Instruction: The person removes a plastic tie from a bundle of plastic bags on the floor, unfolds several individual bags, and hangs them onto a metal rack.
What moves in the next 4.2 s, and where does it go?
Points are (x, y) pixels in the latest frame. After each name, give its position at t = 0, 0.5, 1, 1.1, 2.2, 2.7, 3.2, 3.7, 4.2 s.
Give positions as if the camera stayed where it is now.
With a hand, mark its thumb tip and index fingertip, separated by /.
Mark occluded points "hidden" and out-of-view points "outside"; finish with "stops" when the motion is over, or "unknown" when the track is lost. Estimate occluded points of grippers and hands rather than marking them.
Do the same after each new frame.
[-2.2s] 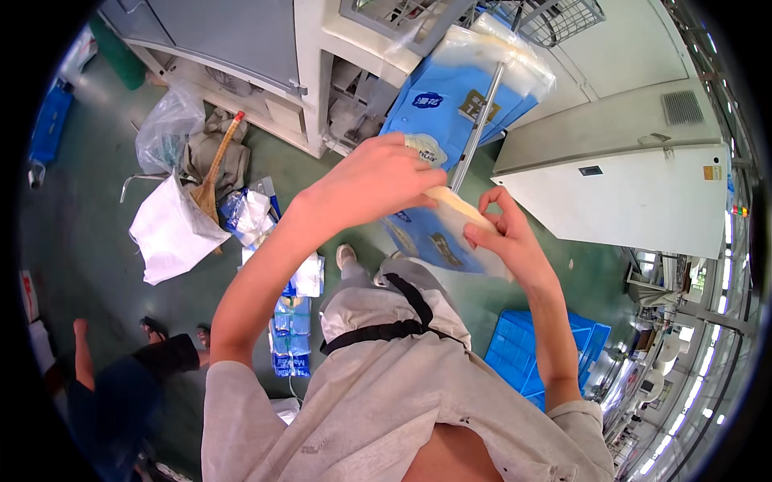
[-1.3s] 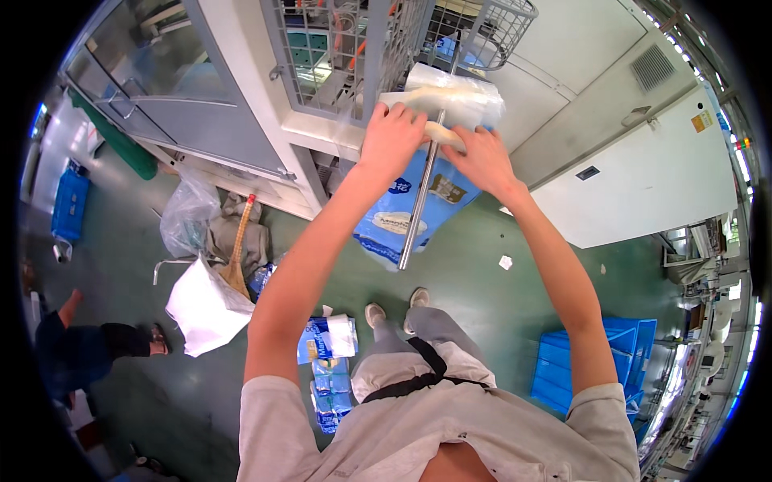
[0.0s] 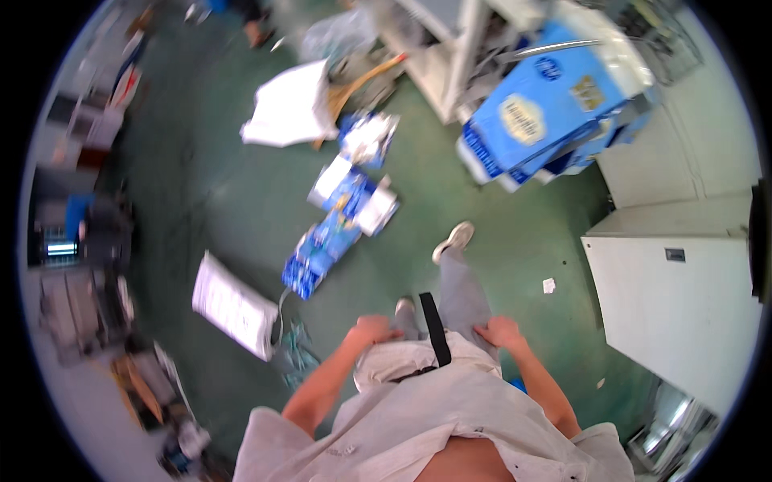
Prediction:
bundle of blue printed plastic bags: (335, 235) (335, 235) (335, 235) (335, 235) (337, 239) (402, 285) (408, 283) stops
green plastic tie: hidden (333, 239) (333, 239) (333, 239) (343, 244) (406, 289) (412, 291) (410, 290) (418, 289)
left hand: (402, 334)/(378, 340) (386, 408)/(374, 410) (366, 352)/(367, 356) (350, 333)/(352, 335) (342, 243)/(341, 245) (405, 310)/(405, 302) (389, 293)/(379, 291) (401, 292)/(401, 291) (399, 284)/(397, 282)
right hand: (474, 327)/(488, 333) (455, 417)/(459, 421) (433, 424)/(435, 429) (439, 375)/(439, 374) (418, 297)/(416, 297) (404, 296)/(401, 295) (406, 301)/(404, 298) (404, 302)/(405, 289) (416, 313)/(416, 306)

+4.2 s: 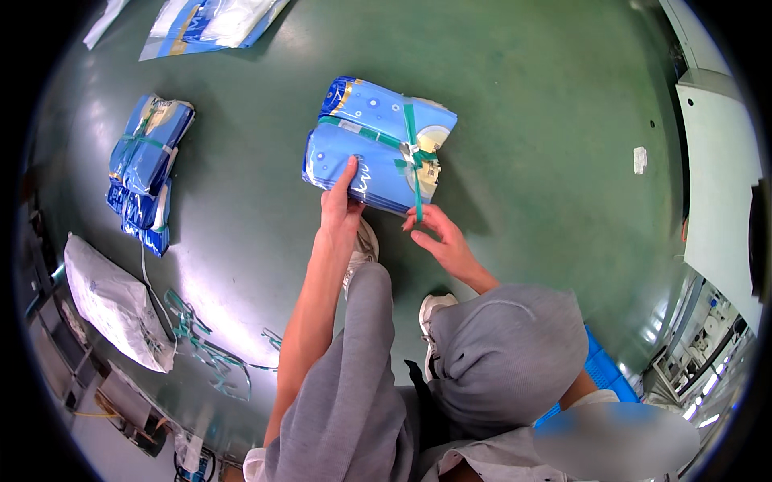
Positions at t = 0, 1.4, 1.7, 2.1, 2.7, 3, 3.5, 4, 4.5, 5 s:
bundle of blue printed plastic bags: (379, 145) (328, 159) (308, 158) (298, 155) (298, 155) (298, 155) (306, 139) (313, 133) (295, 125) (336, 150)
green plastic tie: (413, 154) (412, 111) (489, 115) (420, 197) (231, 371) (232, 355) stops
left hand: (353, 159)/(350, 159) (306, 168)/(289, 157) (277, 167)/(269, 166) (475, 241)/(462, 184) (218, 362)/(193, 365) (301, 250)/(279, 213) (332, 185)/(299, 146) (283, 154)/(252, 134) (239, 122)/(215, 110) (196, 135)/(200, 134)
right hand: (414, 235)/(411, 214) (469, 68)/(466, 80) (591, 76)/(587, 81) (350, 196)/(344, 180) (414, 186)/(414, 179) (377, 188)/(373, 190) (359, 189)/(343, 182) (360, 171)/(365, 151) (332, 174)/(343, 158) (454, 92)/(442, 96)

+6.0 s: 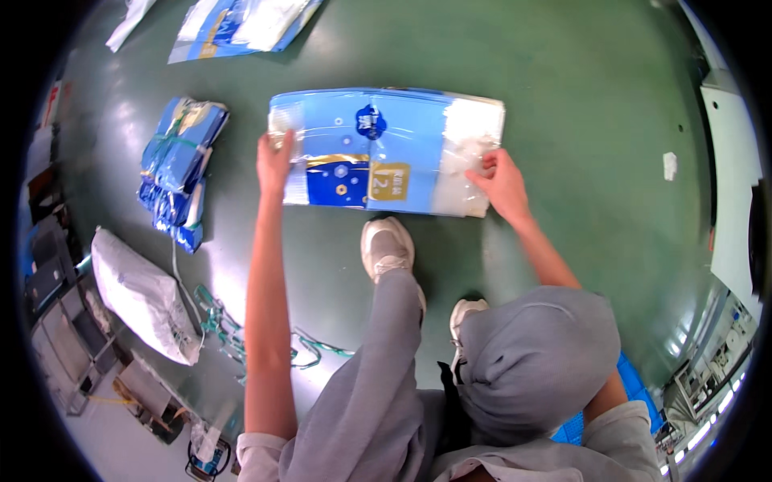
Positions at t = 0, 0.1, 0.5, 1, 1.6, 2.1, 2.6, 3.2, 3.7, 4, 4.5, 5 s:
bundle of blue printed plastic bags: (384, 151) (388, 150) (387, 153) (394, 148) (416, 139) (406, 143) (408, 146) (416, 149) (428, 153) (432, 153) (417, 157) (405, 160)
left hand: (295, 134)/(270, 132) (297, 145)/(267, 141) (300, 167)/(276, 166) (289, 180)/(290, 178) (425, 214)/(408, 187) (354, 202)/(342, 190) (343, 187)/(345, 186) (448, 201)/(443, 191) (408, 201)/(402, 199) (427, 206)/(405, 199) (334, 176)/(342, 170) (305, 174)/(318, 169)
right hand: (471, 175)/(487, 163) (472, 180)/(488, 168) (476, 181)/(492, 169) (467, 192)/(467, 187) (432, 219)/(437, 194) (388, 280)/(357, 257) (489, 192)/(501, 173) (480, 191)/(479, 193) (438, 222)/(431, 207) (425, 236)/(428, 216) (468, 194)/(480, 189) (491, 166)/(469, 175)

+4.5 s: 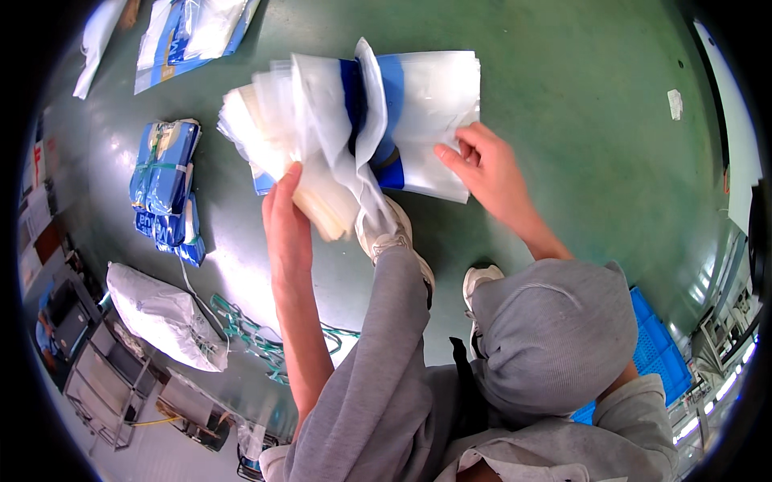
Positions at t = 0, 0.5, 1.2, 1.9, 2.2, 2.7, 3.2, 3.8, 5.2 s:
left hand: (291, 166)/(304, 156) (266, 170)/(282, 161) (282, 177)/(291, 169) (361, 172)/(353, 157) (388, 174)/(374, 155) (313, 167)/(319, 166) (397, 176)/(379, 163) (447, 196)/(429, 176) (429, 152)/(411, 130)
right hand: (441, 153)/(455, 145) (462, 117)/(442, 131) (379, 198)/(376, 160) (379, 182)/(389, 145) (381, 177)/(400, 145) (470, 130)/(463, 122) (407, 169)/(410, 133) (445, 157)/(443, 148) (439, 165)/(441, 135)

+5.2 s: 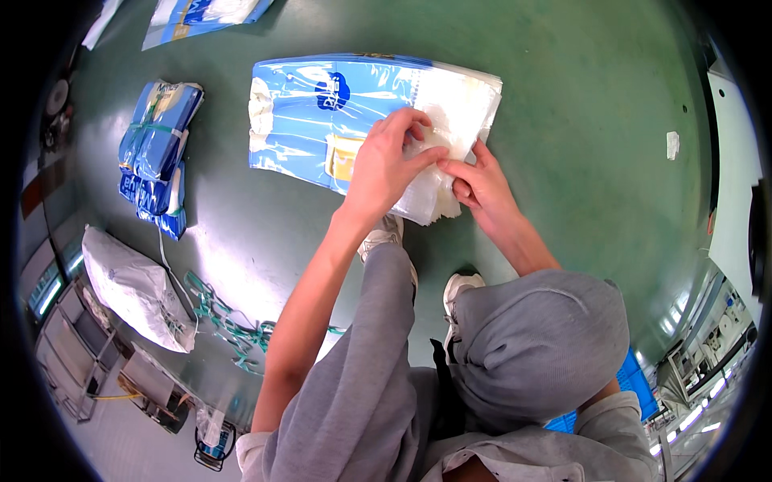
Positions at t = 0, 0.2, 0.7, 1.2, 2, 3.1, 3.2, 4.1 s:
left hand: (437, 150)/(423, 127) (443, 153)/(422, 128) (433, 141)/(402, 91) (426, 154)/(399, 94) (392, 130)/(380, 95) (286, 166)/(271, 137) (250, 218)/(237, 183) (250, 441)/(235, 414)
right hand: (445, 165)/(449, 137) (448, 165)/(450, 143) (448, 153)/(427, 134) (439, 148)/(420, 134) (462, 139)/(438, 128) (449, 113)/(431, 101) (431, 106)/(413, 94) unknown

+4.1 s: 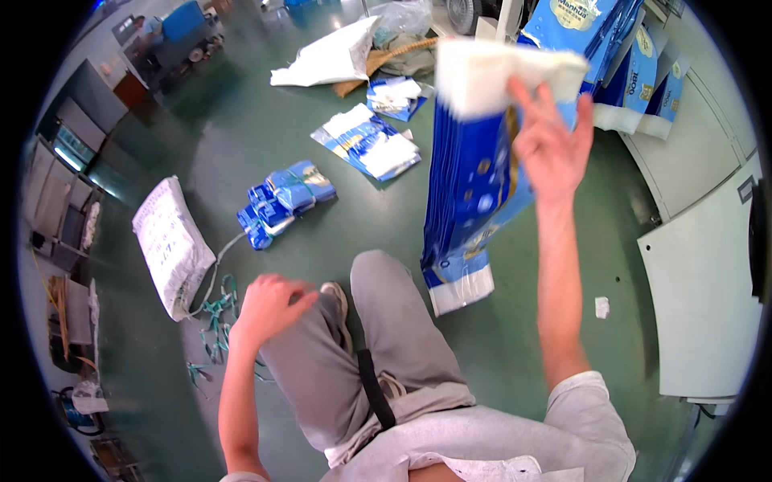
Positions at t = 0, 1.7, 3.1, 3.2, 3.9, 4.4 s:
bundle of blue printed plastic bags: (480, 175) hidden (503, 243) (502, 239) (501, 181) (536, 205)
left hand: (311, 293)/(307, 286) (342, 281)/(325, 290) (321, 304)/(310, 310) (319, 305)/(309, 310) (570, 80)/(527, 47) (608, 88)/(594, 39)
right hand: (585, 100)/(554, 91) (656, 127)/(663, 121) (617, 170)/(586, 154) (621, 165)/(590, 148) (698, 161)/(645, 104) (737, 184)/(677, 96)

